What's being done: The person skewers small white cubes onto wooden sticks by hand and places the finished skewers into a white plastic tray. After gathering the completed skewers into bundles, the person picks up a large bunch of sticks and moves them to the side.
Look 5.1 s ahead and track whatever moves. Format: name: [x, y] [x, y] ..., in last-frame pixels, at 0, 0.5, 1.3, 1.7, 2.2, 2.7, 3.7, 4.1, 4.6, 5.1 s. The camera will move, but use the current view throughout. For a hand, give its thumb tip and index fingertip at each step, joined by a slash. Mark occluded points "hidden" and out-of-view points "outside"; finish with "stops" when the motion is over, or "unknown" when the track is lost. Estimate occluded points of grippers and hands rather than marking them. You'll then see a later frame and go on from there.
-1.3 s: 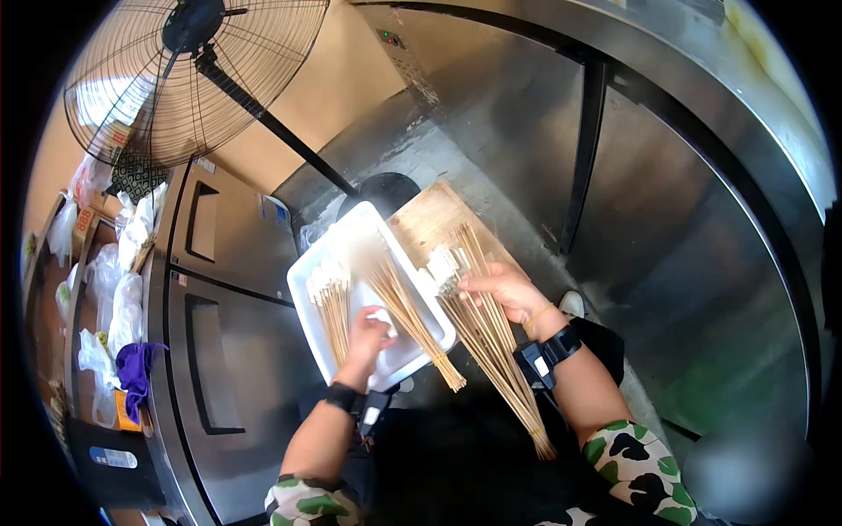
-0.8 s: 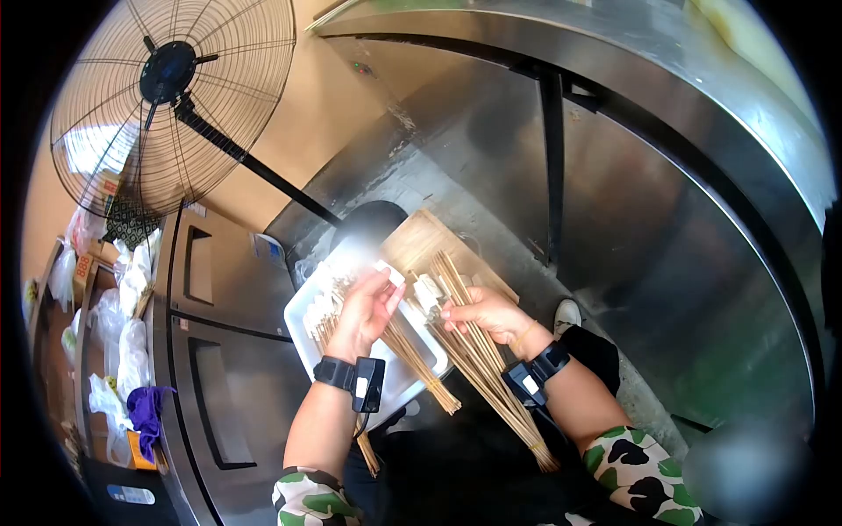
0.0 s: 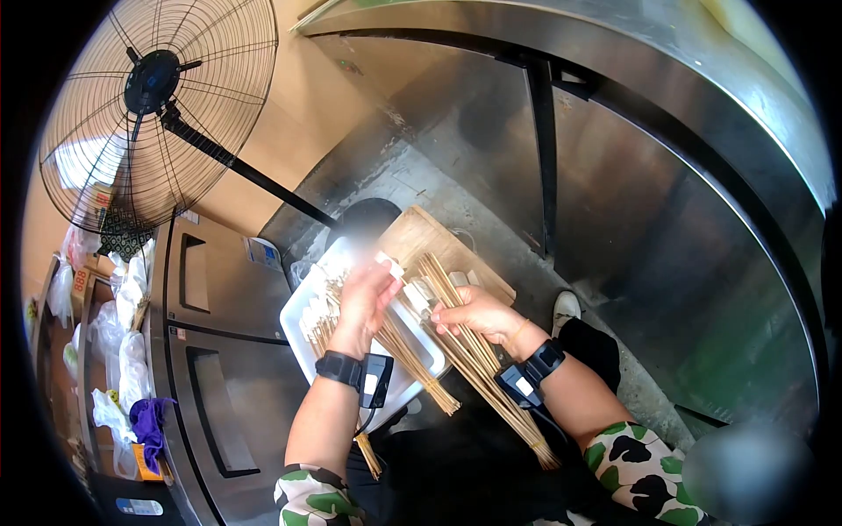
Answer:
large bunch of white-cube skewers: [471, 368] [474, 367] [466, 358] [462, 362] [462, 361] [468, 360] [471, 361] [470, 362] [467, 345] [473, 346]
bunch of bare wooden sticks: [474, 337] [476, 335] [480, 335] [475, 336] [470, 338] [470, 334] [471, 334] [473, 334] [492, 330] [498, 339]
small white cube: hidden hidden hidden hidden [345, 331] [386, 266] [410, 274] [425, 285] hidden hidden
left hand: [385, 264]/[382, 249] [402, 270]/[400, 259] [365, 303]/[360, 292] [421, 354]/[406, 349] [337, 328]/[333, 318] [374, 257]/[376, 252] [404, 266]/[403, 255] [421, 276]/[420, 265] [442, 373]/[451, 365] [507, 384]/[508, 375]
right hand: [433, 316]/[435, 317] [435, 312]/[438, 311] [441, 306]/[442, 300] [439, 301]/[439, 300] [434, 311]/[437, 311] [432, 314]/[435, 316] [433, 313]/[436, 314] [435, 310]/[441, 311] [460, 298]/[460, 297] [491, 345]/[491, 344]

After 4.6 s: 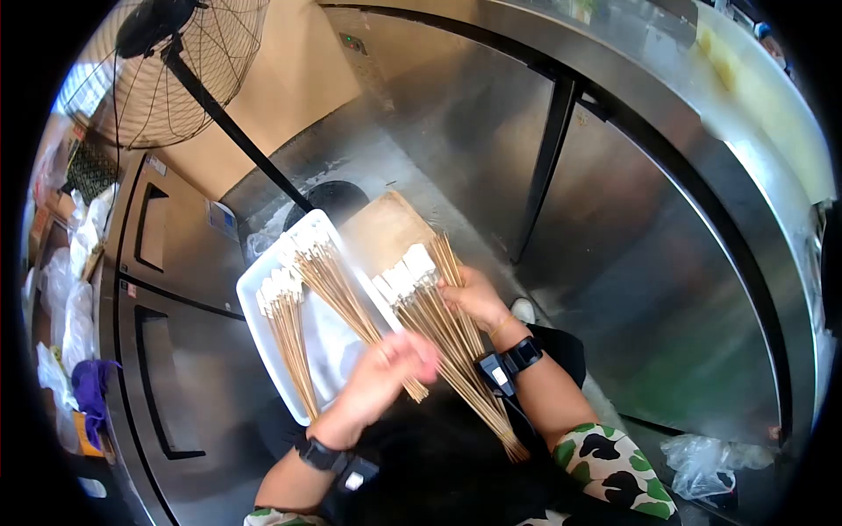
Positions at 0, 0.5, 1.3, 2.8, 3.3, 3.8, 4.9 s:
large bunch of white-cube skewers: [441, 335] [444, 337] [296, 388] hidden hidden hidden [251, 343]
bunch of bare wooden sticks: [467, 322] [470, 333] [369, 406] hidden hidden [666, 43] [666, 43]
left hand: [427, 357]/[435, 350] [477, 377]/[477, 370] [354, 460]/[329, 426] unknown
right hand: [439, 287]/[438, 286] [463, 338]/[461, 337] [352, 431]/[353, 420] unknown

